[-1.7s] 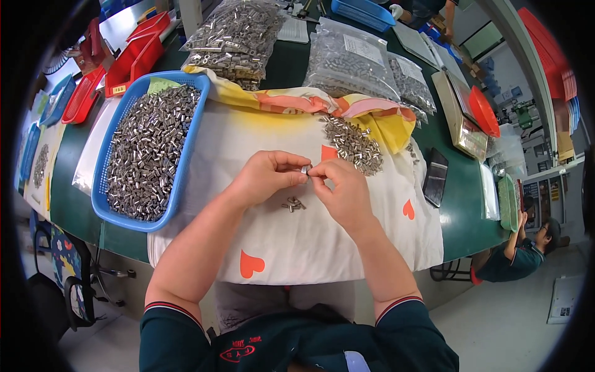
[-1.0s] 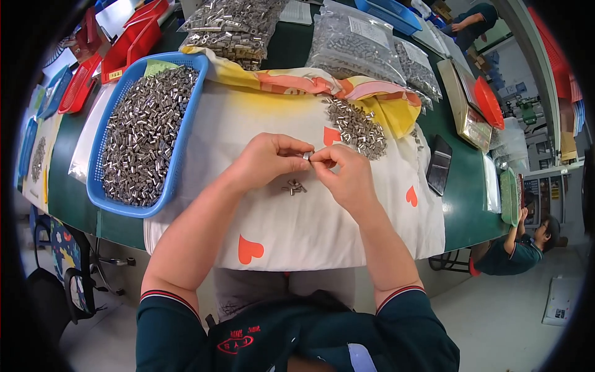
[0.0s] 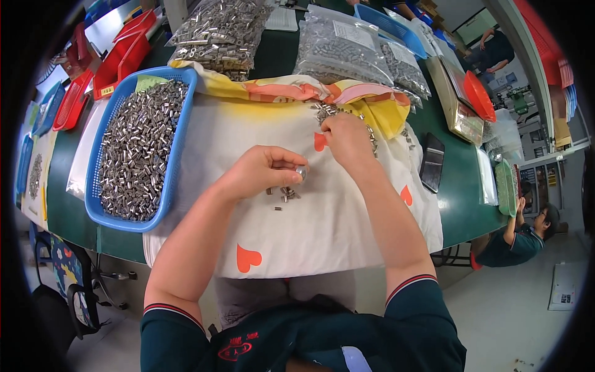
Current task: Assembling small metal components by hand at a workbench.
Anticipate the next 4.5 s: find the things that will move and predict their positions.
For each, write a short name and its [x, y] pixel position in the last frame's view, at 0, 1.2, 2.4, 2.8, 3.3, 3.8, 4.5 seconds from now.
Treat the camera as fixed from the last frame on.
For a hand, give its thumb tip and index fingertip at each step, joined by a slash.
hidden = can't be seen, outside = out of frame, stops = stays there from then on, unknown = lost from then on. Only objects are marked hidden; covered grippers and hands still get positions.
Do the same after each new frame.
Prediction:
round silver metal ring gauge: [301, 173] [299, 167] [300, 161] stops
small metal sleeve: hidden hidden hidden hidden hidden [334, 145] [301, 165]
left hand: [298, 179]/[303, 168] [297, 173]/[303, 160] [295, 165]/[301, 152] [296, 171]/[301, 160] [297, 173]/[302, 161] [298, 165]/[303, 152] [295, 170]/[298, 157]
right hand: [329, 131]/[328, 129] [309, 170]/[309, 164] [310, 166]/[309, 161] [312, 170]/[311, 166] [351, 144]/[351, 142] [341, 149]/[341, 147] [308, 170]/[308, 165]

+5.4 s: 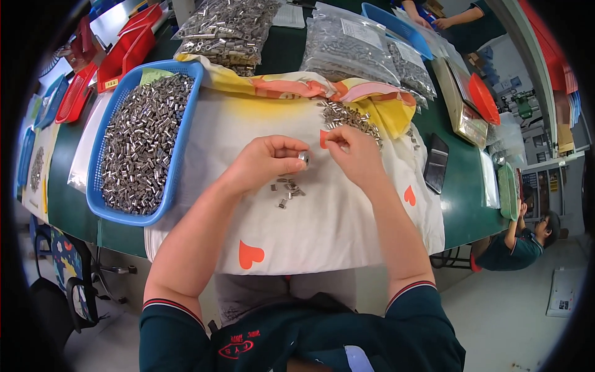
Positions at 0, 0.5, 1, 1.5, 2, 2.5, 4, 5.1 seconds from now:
round silver metal ring gauge: [303, 157] [302, 155] [305, 166] [309, 175] [305, 153] [307, 154] [304, 154] [308, 169]
left hand: [304, 166]/[308, 153] [301, 161]/[304, 150] [302, 173]/[309, 162] [305, 183]/[312, 170] [301, 157]/[305, 145] [303, 161]/[307, 148] [301, 160]/[304, 149] [306, 175]/[310, 164]
right hand: [331, 147]/[331, 143] [317, 161]/[315, 156] [316, 168]/[316, 162] [335, 126]/[335, 127] [319, 159]/[316, 153] [318, 163]/[318, 157] [316, 160]/[315, 154] [338, 112]/[339, 112]

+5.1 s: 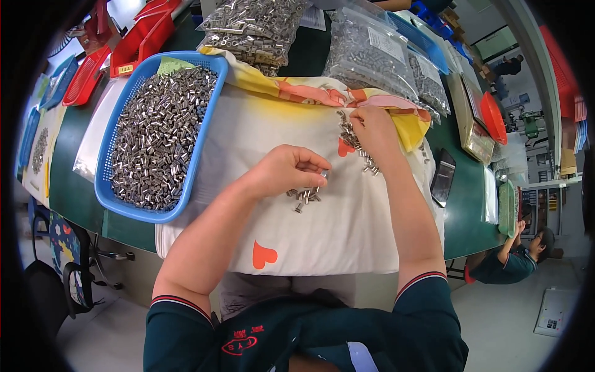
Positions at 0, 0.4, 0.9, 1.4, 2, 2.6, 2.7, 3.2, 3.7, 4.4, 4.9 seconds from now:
round silver metal ring gauge: [324, 175] [327, 173] [328, 174] [326, 174] [326, 176] [320, 157] [320, 158] [317, 160] [315, 171] [318, 166] [319, 155]
small metal sleeve: hidden hidden hidden hidden hidden [329, 159] [325, 162] [323, 164] [321, 170] hidden hidden
left hand: [322, 182]/[326, 170] [324, 181]/[328, 169] [326, 183]/[329, 171] [326, 183]/[329, 171] [323, 183]/[329, 171] [313, 159]/[318, 146] [314, 163]/[320, 149] [315, 167]/[317, 154] [313, 176]/[318, 165] [317, 170]/[322, 159] [315, 157]/[320, 147]
right hand: [354, 120]/[355, 120] [337, 104]/[336, 103] [342, 101]/[340, 95] [344, 113]/[344, 111] [369, 125]/[365, 118] [337, 161]/[334, 154] [333, 165]/[330, 160] [330, 168]/[330, 163] [328, 173]/[329, 165] [342, 124]/[342, 122] [328, 160]/[327, 155]

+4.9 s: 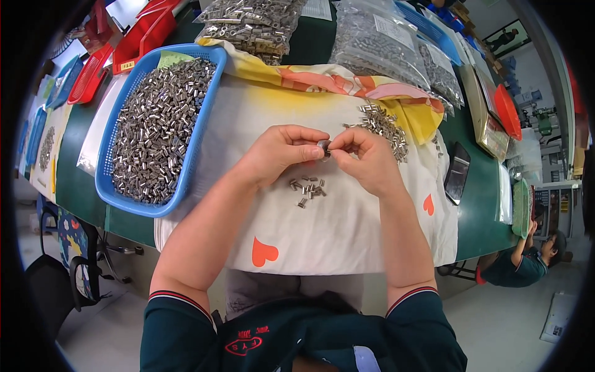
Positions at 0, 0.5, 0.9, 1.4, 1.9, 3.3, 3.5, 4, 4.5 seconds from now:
round silver metal ring gauge: [324, 147] [324, 150] [327, 162] [326, 149] [327, 156] stops
left hand: [320, 149]/[325, 139] [320, 155]/[326, 143] [325, 168]/[329, 157] [321, 153]/[328, 141] [323, 158]/[328, 148] [323, 157]/[328, 144] [322, 158]/[328, 144] stops
right hand: [334, 153]/[333, 147] [334, 158]/[335, 151] [351, 126]/[351, 119] [339, 157]/[337, 150] [338, 163]/[337, 158] [336, 161]/[336, 155] [336, 161]/[334, 153] [360, 143]/[361, 138] [359, 149]/[360, 146]

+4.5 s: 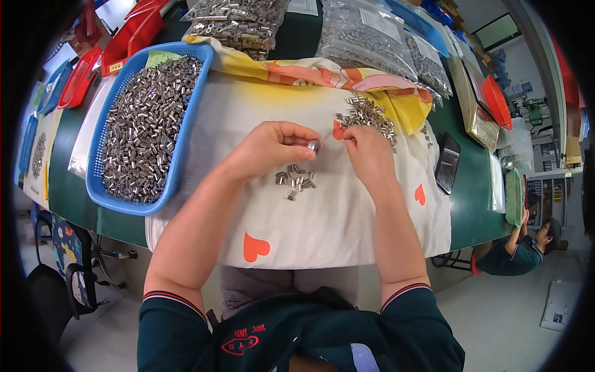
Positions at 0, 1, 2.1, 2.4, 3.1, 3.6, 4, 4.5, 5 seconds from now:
round silver metal ring gauge: [313, 146] [314, 142] [309, 159] [308, 156] [311, 139] [310, 142] [311, 143] [311, 149] [308, 139]
left hand: [310, 154]/[317, 140] [309, 150]/[315, 135] [304, 165]/[310, 153] [304, 165]/[311, 152] [306, 146]/[311, 133] [305, 147]/[311, 134] [307, 150]/[312, 137] [305, 154]/[312, 139] [307, 143]/[311, 128]
right hand: [348, 140]/[349, 138] [332, 147]/[330, 143] [340, 125]/[339, 123] [345, 128]/[343, 128] [327, 140]/[325, 135] [321, 150]/[320, 145] [321, 152]/[320, 146] [347, 132]/[349, 126] [351, 139]/[347, 136]

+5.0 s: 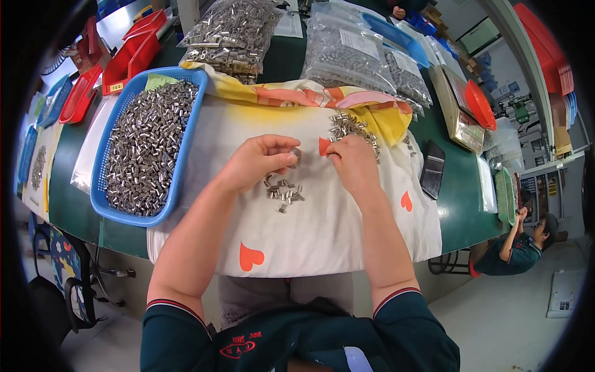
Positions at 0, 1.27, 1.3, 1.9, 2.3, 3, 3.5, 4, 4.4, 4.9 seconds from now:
round silver metal ring gauge: [295, 156] [299, 169] [297, 167] [298, 160] [302, 160] [299, 157] stops
left hand: [293, 159]/[297, 146] [296, 173]/[301, 162] [295, 173]/[300, 163] [297, 166]/[301, 155] [297, 165]/[303, 154] [297, 159]/[301, 151] [294, 154]/[299, 145] [294, 163]/[299, 148] [299, 167]/[302, 153] [294, 166]/[296, 149]
right hand: [335, 154]/[332, 151] [324, 157]/[324, 154] [330, 150]/[331, 148] [333, 141]/[336, 142] [311, 167]/[309, 160] [343, 146]/[339, 141] [334, 152]/[331, 149] [330, 158]/[326, 154] [311, 164]/[310, 159] [310, 164]/[310, 158]

